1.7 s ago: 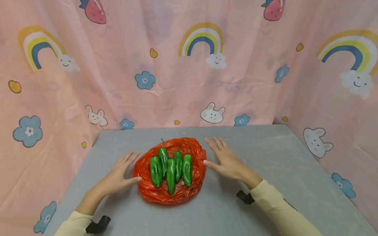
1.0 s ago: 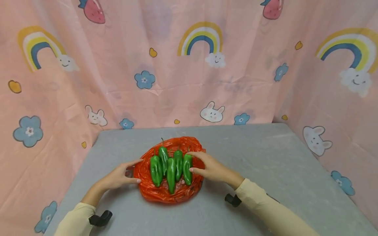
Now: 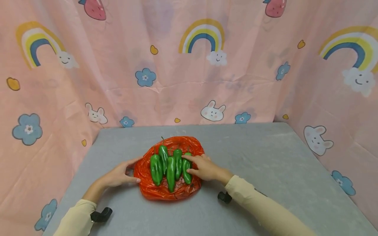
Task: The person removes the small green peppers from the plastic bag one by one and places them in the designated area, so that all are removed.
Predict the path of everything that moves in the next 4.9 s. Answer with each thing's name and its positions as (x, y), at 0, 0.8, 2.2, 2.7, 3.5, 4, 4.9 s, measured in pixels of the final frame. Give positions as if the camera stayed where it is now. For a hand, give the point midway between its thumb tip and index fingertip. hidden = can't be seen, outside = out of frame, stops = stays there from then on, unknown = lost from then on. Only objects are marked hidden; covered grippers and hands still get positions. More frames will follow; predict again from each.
small green pepper: (187, 168) (182, 168) (201, 157) (208, 153) (217, 151) (217, 157) (215, 161)
right hand: (190, 162) (187, 161) (202, 147) (209, 145) (219, 143) (219, 148) (216, 152)

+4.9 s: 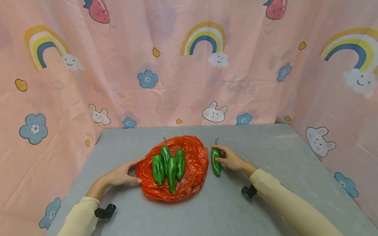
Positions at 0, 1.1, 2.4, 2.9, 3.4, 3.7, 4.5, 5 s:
right hand: (218, 153) (218, 153) (217, 145) (207, 148) (198, 152) (191, 155) (185, 158) (183, 160)

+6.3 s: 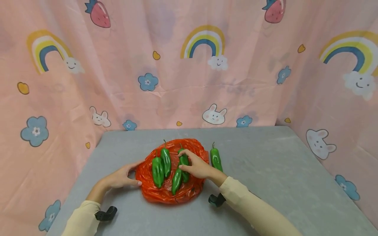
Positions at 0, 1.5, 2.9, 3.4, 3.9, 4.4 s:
small green pepper: (184, 165) (193, 159) (221, 152) (226, 152) (229, 156) (231, 159)
right hand: (184, 161) (196, 153) (221, 147) (229, 147) (233, 149) (234, 152)

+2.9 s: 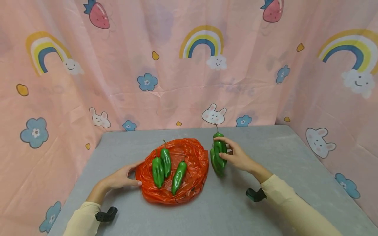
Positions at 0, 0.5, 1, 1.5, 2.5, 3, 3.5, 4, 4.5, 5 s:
small green pepper: (220, 151) (226, 151) (229, 155) (231, 159) (228, 161) stops
right hand: (221, 147) (229, 146) (232, 149) (234, 151) (231, 154) (230, 155) (230, 155) (231, 155) (234, 150) (234, 147)

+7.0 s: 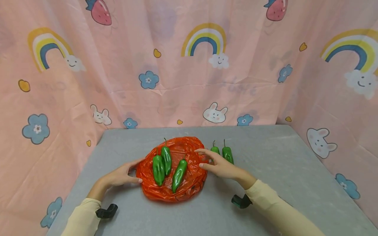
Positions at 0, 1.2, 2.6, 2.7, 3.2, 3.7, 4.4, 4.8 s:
small green pepper: (180, 175) (180, 175) (178, 174) (178, 173) (181, 167) (190, 162) (195, 155) (199, 159)
right hand: (202, 158) (189, 169) (183, 169) (183, 169) (185, 165) (192, 160) (197, 150) (202, 147)

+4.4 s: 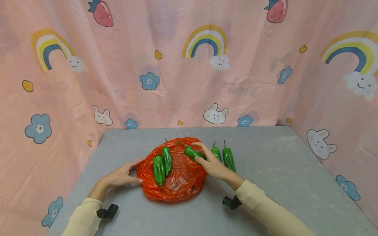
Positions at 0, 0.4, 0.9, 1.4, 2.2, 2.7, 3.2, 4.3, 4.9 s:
small green pepper: (196, 156) (199, 160) (206, 158) (216, 154) (232, 153) (239, 154) (242, 157) (241, 163) (241, 162)
right hand: (197, 150) (203, 147) (208, 149) (215, 147) (234, 144) (242, 145) (245, 148) (243, 154) (243, 154)

